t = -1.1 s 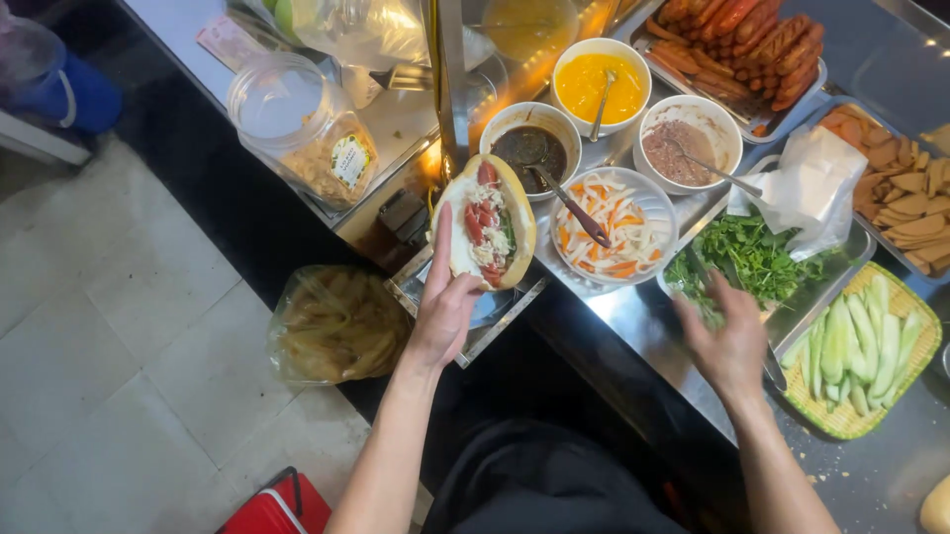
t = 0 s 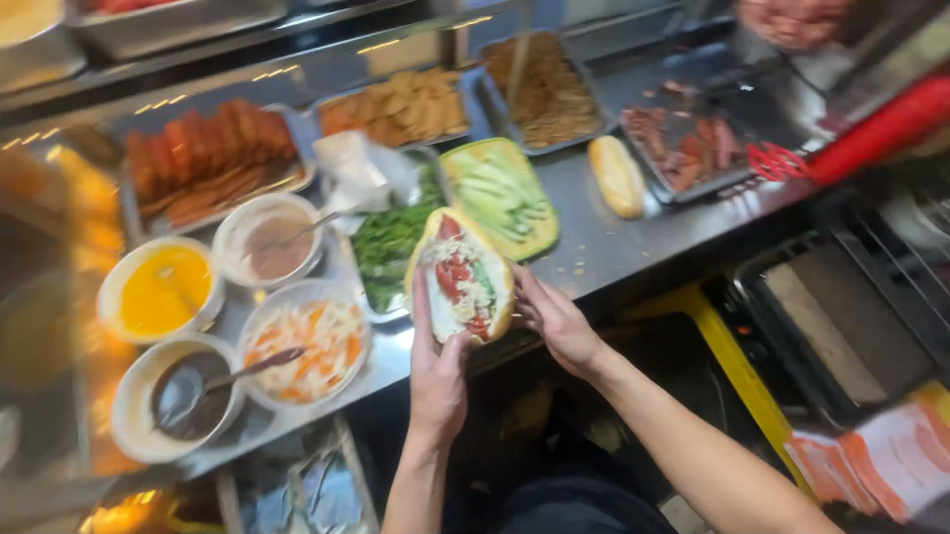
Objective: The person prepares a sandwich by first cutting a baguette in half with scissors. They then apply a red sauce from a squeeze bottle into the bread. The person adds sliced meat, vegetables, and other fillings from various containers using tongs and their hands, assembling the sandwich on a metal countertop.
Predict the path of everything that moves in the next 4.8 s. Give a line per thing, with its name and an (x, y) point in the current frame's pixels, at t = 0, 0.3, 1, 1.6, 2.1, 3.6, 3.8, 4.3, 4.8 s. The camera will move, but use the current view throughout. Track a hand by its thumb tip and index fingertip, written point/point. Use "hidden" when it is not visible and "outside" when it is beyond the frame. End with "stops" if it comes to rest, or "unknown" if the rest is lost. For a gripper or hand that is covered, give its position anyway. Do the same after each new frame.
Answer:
filled baguette sandwich: (460, 276) (600, 237) (616, 203) (621, 200) (639, 206) (818, 181) (825, 199) (841, 322) (778, 370)
red squeeze bottle: (879, 136) (879, 136) (838, 142) (787, 149) (824, 123) (881, 124) stops
metal sandwich press lid: (834, 329) (834, 329) (834, 329) (834, 329) (834, 329) (834, 329) (834, 329) (834, 329) (871, 316)
left hand: (465, 337)/(410, 272) (608, 291)/(557, 223) (624, 243)/(575, 193) (635, 239)/(590, 189) (652, 247)/(609, 192) (791, 177)/(796, 178) (823, 206)/(801, 209) (821, 274)/(800, 283) (823, 272)/(821, 264)
right hand: (524, 272)/(500, 259) (817, 181)/(786, 187) unknown

